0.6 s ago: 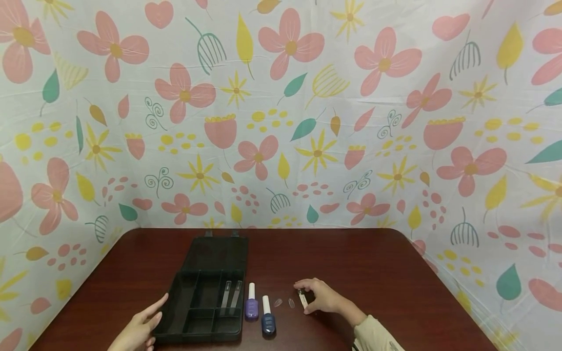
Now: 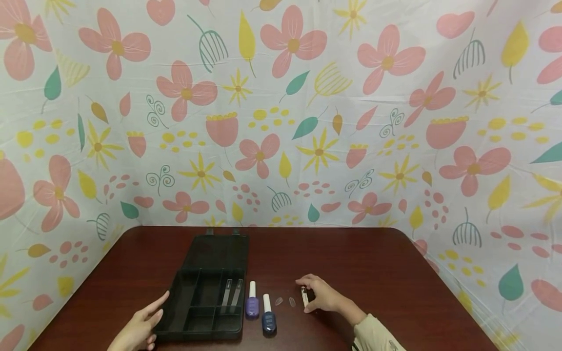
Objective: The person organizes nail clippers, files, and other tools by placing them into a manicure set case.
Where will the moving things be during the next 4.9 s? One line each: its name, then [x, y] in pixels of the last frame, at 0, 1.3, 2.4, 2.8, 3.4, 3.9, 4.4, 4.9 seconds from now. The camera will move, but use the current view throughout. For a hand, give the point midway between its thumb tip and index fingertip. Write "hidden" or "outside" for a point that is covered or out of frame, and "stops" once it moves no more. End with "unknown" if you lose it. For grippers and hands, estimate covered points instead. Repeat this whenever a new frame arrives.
small silver nail clipper: [305, 297] [304, 291] [284, 281] [276, 279] [262, 277] [250, 278] [237, 280] [224, 282]
right hand: [308, 297] [311, 283] [295, 272] [287, 271] [274, 268] [262, 269] [248, 271] [235, 273]

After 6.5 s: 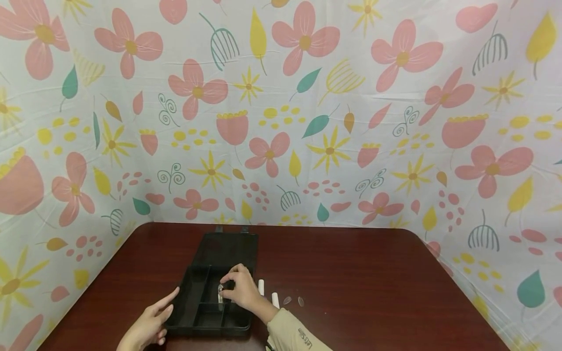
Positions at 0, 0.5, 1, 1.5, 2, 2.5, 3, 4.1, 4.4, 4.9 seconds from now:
right hand: [229, 288] [230, 285] [242, 280] [258, 277] [272, 277] [287, 278] [301, 288] [308, 304] stops

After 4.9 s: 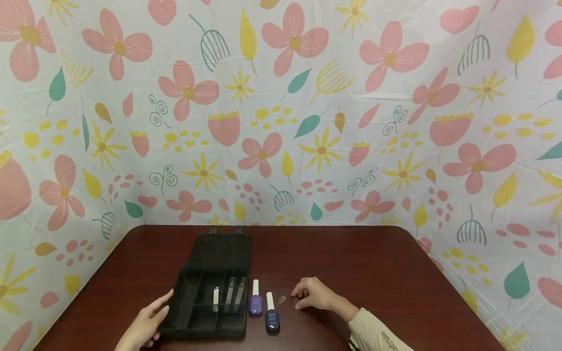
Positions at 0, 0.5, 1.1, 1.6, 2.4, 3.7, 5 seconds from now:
clear artificial nail tip: [294, 299] [291, 294] [280, 290] [270, 290] [255, 294] [223, 301] [203, 307]
right hand: [302, 302] [299, 295] [289, 290] [278, 291] [263, 296] [230, 302] [211, 308]

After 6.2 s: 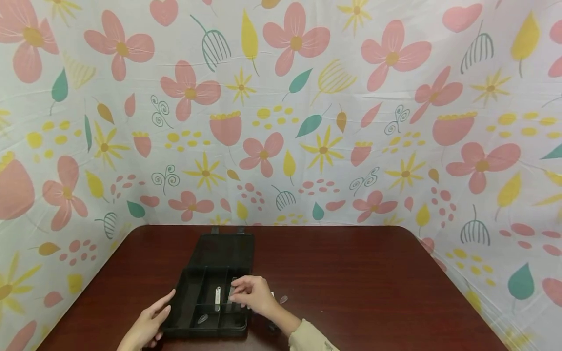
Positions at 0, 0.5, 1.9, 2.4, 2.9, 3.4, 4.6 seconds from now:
clear artificial nail tip: [284, 299] [284, 299] [284, 299] [284, 299] [284, 299] [284, 300] [281, 284]
right hand: [240, 291] [255, 288] [291, 297] [293, 299] [292, 302] [292, 302] [290, 285]

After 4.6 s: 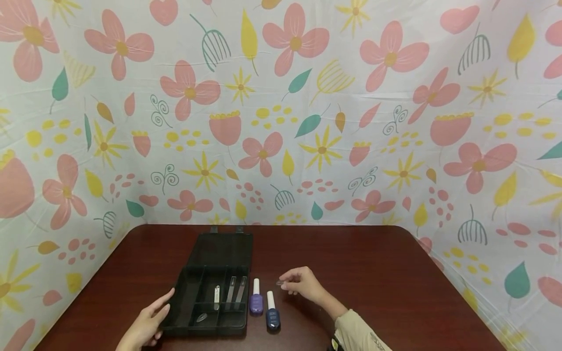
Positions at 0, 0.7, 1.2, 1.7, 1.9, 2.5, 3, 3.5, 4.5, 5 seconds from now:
clear artificial nail tip: [280, 283] [272, 283] [261, 286] [252, 288] [248, 289] [236, 293] [224, 298] [213, 307] [210, 317] [210, 317]
right hand: [289, 284] [282, 285] [271, 287] [263, 289] [260, 290] [247, 295] [233, 300] [222, 310] [226, 305] [239, 302]

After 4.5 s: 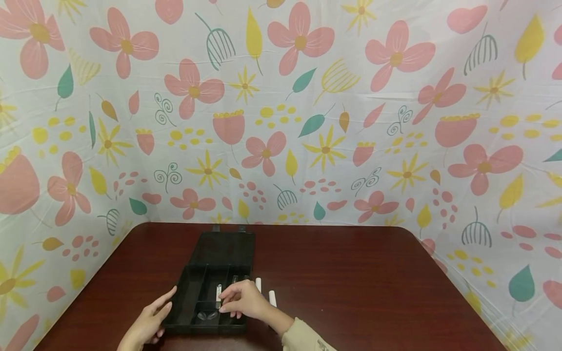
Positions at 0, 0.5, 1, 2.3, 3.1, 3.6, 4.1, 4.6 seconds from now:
right hand: [229, 304] [242, 302] [255, 300] [280, 302] stops

